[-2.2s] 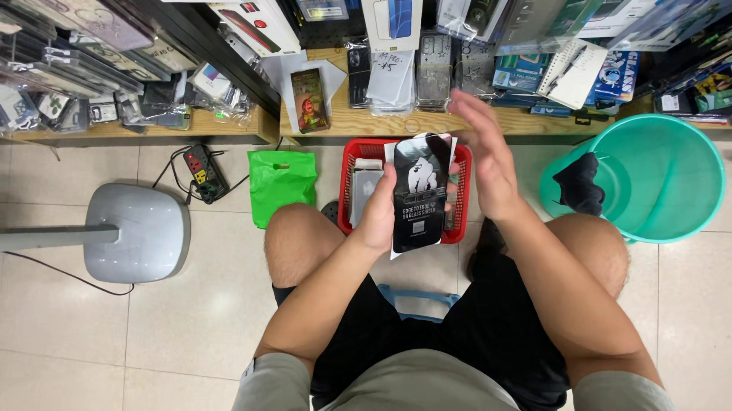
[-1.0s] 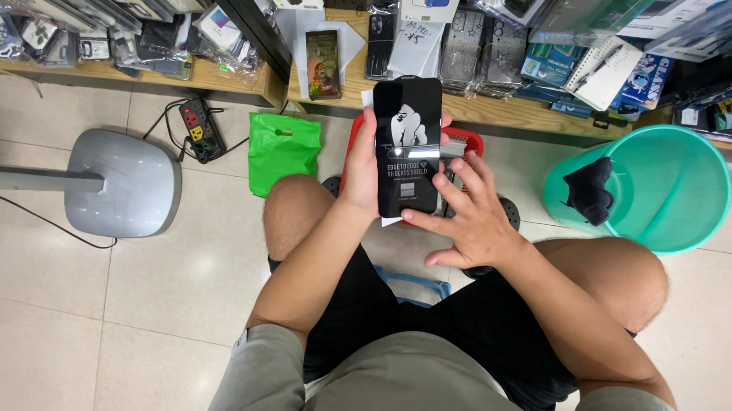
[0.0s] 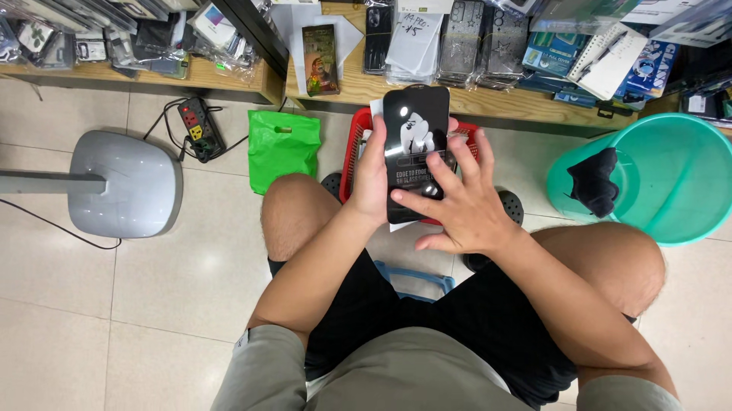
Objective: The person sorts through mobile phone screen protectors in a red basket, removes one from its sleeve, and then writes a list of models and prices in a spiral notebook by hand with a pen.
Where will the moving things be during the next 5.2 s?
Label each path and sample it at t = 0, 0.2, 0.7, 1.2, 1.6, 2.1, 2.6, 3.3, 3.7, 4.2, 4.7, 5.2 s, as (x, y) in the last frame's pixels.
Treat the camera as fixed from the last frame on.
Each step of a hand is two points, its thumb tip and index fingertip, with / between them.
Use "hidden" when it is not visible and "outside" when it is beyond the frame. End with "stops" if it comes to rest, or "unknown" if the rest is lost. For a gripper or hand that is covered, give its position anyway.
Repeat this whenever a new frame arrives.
black glass screen protector with gorilla print: (416, 154) (401, 142) (444, 181) (439, 179) (402, 142) (382, 135) (386, 135) (424, 183) (441, 194) (429, 169) (391, 129) (428, 131)
white protector sleeve: (383, 156) (369, 150) (413, 180) (413, 186) (371, 153) (362, 159) (364, 167) (390, 188) (405, 195) (400, 186) (373, 158) (409, 155)
left hand: (377, 120)/(443, 117) (360, 110)/(422, 101) (422, 145)/(470, 145) (416, 126)/(462, 126) (363, 104)/(422, 102) (343, 99)/(400, 91) (344, 99)/(403, 92) (398, 140)/(439, 153) (422, 142)/(459, 161) (404, 125)/(439, 129) (360, 108)/(389, 102) (406, 121)/(409, 108)
right hand: (417, 253)/(395, 197) (413, 264)/(387, 215) (462, 196)/(472, 123) (423, 223)/(414, 153) (399, 261)/(379, 209) (422, 251)/(403, 198) (432, 259)/(413, 208) (461, 264)/(437, 210) (483, 241)/(468, 172) (466, 221)/(448, 143) (447, 255)/(427, 188) (420, 185)/(469, 113)

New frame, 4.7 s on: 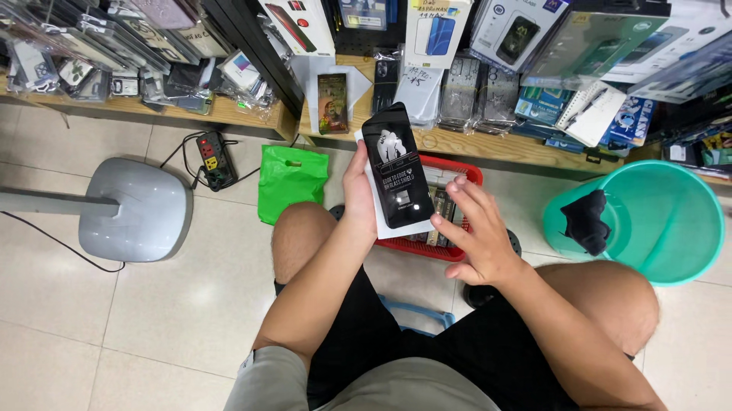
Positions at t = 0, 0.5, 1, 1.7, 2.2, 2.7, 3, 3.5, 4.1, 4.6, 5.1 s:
black glass screen protector with gorilla print: (397, 167) (430, 169) (444, 173) (451, 202) (449, 209) (447, 217) (435, 201) (409, 177) (387, 170) (385, 167) (391, 176)
white protector sleeve: (380, 192) (413, 190) (416, 175) (433, 186) (427, 206) (419, 219) (413, 209) (389, 201) (363, 199) (364, 200) (378, 209)
left hand: (369, 147)/(395, 143) (410, 160)/(413, 149) (431, 166)/(421, 141) (468, 214)/(426, 150) (451, 182)/(450, 169) (449, 167)/(460, 180) (432, 145)/(447, 163) (362, 137)/(410, 138) (348, 131)/(401, 128) (343, 140)/(394, 134) (356, 146)/(406, 141)
right hand: (447, 282)/(429, 219) (423, 218)/(467, 155) (450, 218)/(477, 151) (477, 216)/(477, 150) (464, 236)/(444, 176) (440, 250)/(428, 196) (431, 269)/(418, 217) (429, 274)/(416, 227) (448, 252)/(440, 204) (457, 226)/(465, 188) (565, 208)/(559, 219)

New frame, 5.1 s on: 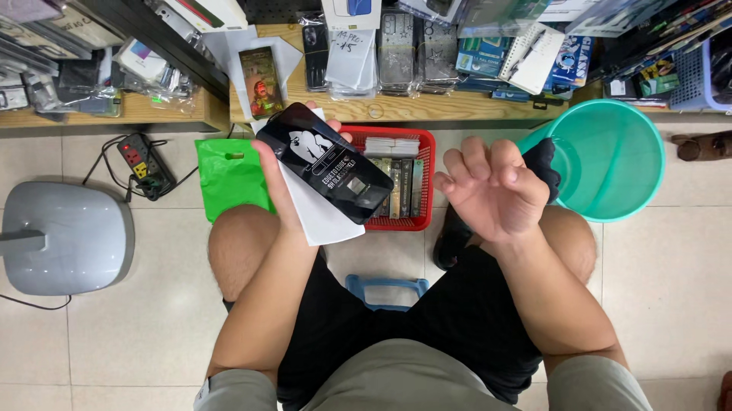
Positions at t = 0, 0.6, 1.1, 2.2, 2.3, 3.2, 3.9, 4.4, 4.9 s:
black glass screen protector with gorilla print: (325, 163) (339, 168) (350, 172) (409, 185) (409, 184) (416, 208) (479, 185) (484, 182) (488, 183)
white protector sleeve: (318, 202) (329, 205) (342, 206) (397, 199) (396, 198) (397, 212) (367, 203) (375, 208) (377, 208)
left hand: (278, 136)/(336, 120) (291, 142)/(343, 122) (300, 152)/(350, 128) (418, 221)/(402, 147) (418, 217)/(400, 143) (412, 181)/(399, 145) (370, 178)/(369, 139) (357, 175)/(384, 142) (353, 177)/(401, 162)
right hand: (504, 177)/(501, 187) (527, 208)/(520, 209) (508, 211)/(501, 213) (403, 215)/(406, 143) (403, 215)/(407, 140) (411, 146)/(399, 130) (526, 112)/(474, 100) (541, 115)/(490, 98) (540, 113)/(499, 102)

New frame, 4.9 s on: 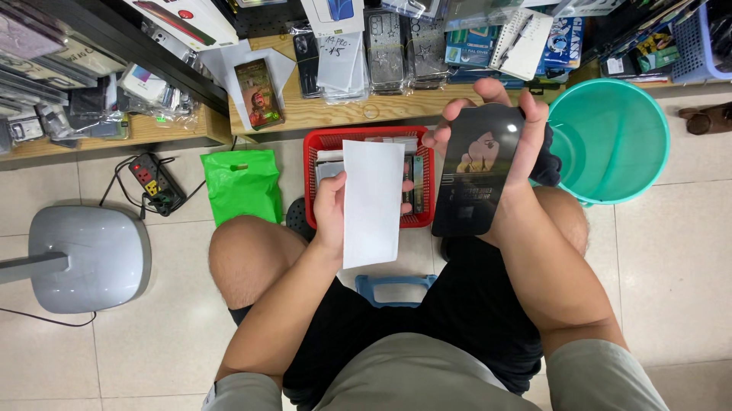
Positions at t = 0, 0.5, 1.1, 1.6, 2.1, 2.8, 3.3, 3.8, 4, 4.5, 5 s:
black glass screen protector with gorilla print: (477, 170) (465, 151) (449, 114) (406, 129) hidden hidden hidden hidden hidden hidden hidden
white protector sleeve: (372, 203) (383, 174) (375, 164) (391, 184) (366, 180) (354, 187) hidden hidden hidden hidden hidden
stack of white sleeved screen protectors: (327, 175) (327, 175) (327, 175) (327, 175) (327, 175) (325, 175) (342, 183) (367, 160) (380, 172) (394, 128) (434, 99)
dark printed box with white flap: (323, 153) (323, 153) (323, 153) (323, 153) (323, 153) (323, 153) (323, 153) (323, 153) (323, 153) (325, 165) (341, 90)
left hand: (345, 175)/(392, 156) (378, 171)/(384, 159) (366, 169)/(370, 153) (393, 168)/(395, 171) (360, 152)/(363, 161) (333, 182)/(314, 182) (336, 196)/(321, 185) (374, 169)/(359, 159) (384, 185)/(369, 170) (347, 192)/(321, 166) (355, 119)/(335, 68)
right hand: (522, 96)/(480, 89) (516, 78)/(473, 65) (527, 70)/(501, 64) (440, 100)/(408, 91) (388, 138)/(379, 115) (354, 189)/(364, 188) (342, 191)/(349, 189) (378, 176)/(377, 163) (383, 183)/(381, 177) (388, 148)/(392, 135) (415, 124)/(417, 89)

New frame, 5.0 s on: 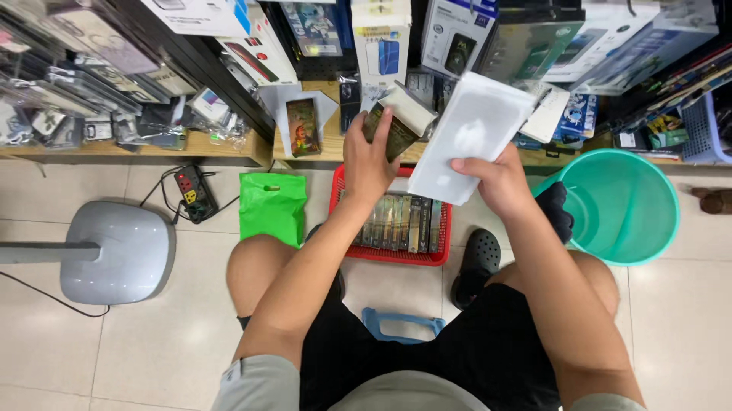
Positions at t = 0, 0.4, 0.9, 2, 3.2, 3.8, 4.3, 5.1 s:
stack of white sleeved screen protectors: (471, 139) (483, 155) (445, 162) (410, 143) (424, 130) (426, 142) (387, 178) (411, 162)
dark printed box with white flap: (392, 124) (383, 203) (377, 237) stops
left hand: (394, 155)/(387, 109) (397, 220)/(374, 189) (419, 146)/(440, 144) (395, 153)/(396, 144) (376, 149)/(388, 146) (377, 151)/(398, 156) (388, 170)/(370, 109) (354, 132)/(397, 102)
right hand: (450, 163)/(455, 134) (459, 170)/(469, 138) (432, 178)/(449, 144) (430, 155)/(440, 153) (463, 133)/(474, 126) (458, 147)/(469, 137) (404, 189)/(390, 196) (411, 189)/(405, 185)

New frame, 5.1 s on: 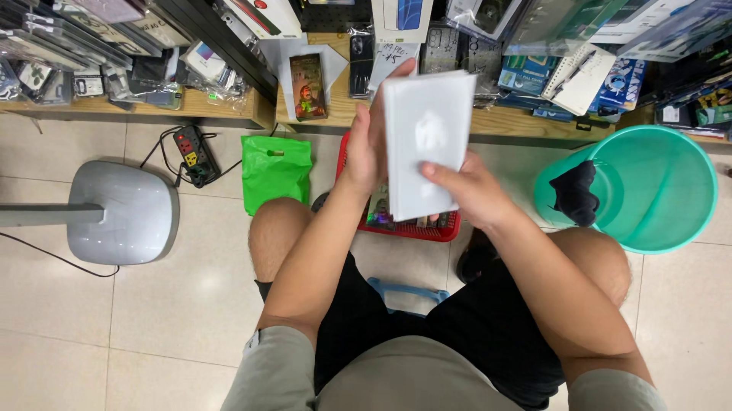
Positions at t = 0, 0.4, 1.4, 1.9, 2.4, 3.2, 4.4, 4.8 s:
stack of white sleeved screen protectors: (427, 145) (496, 92) (514, 77) (513, 74) (512, 76) (503, 72) (458, 120) (452, 115)
dark printed box with white flap: (382, 209) (387, 185) (414, 116) (413, 114) (428, 135) (429, 144) (434, 135) (431, 132)
left hand: (361, 107)/(412, 69) (405, 193)/(383, 174) (416, 149)/(414, 82) (409, 148)/(404, 80) (417, 159)/(432, 104) (425, 174)/(425, 102) (435, 165)/(416, 102) (433, 161)/(412, 102)
right hand: (423, 171)/(415, 163) (491, 99)/(479, 108) (494, 105)/(482, 106) (499, 101)/(486, 100) (493, 99)/(482, 98) (482, 104)/(487, 95) (457, 125)/(458, 109) (444, 138)/(449, 115)

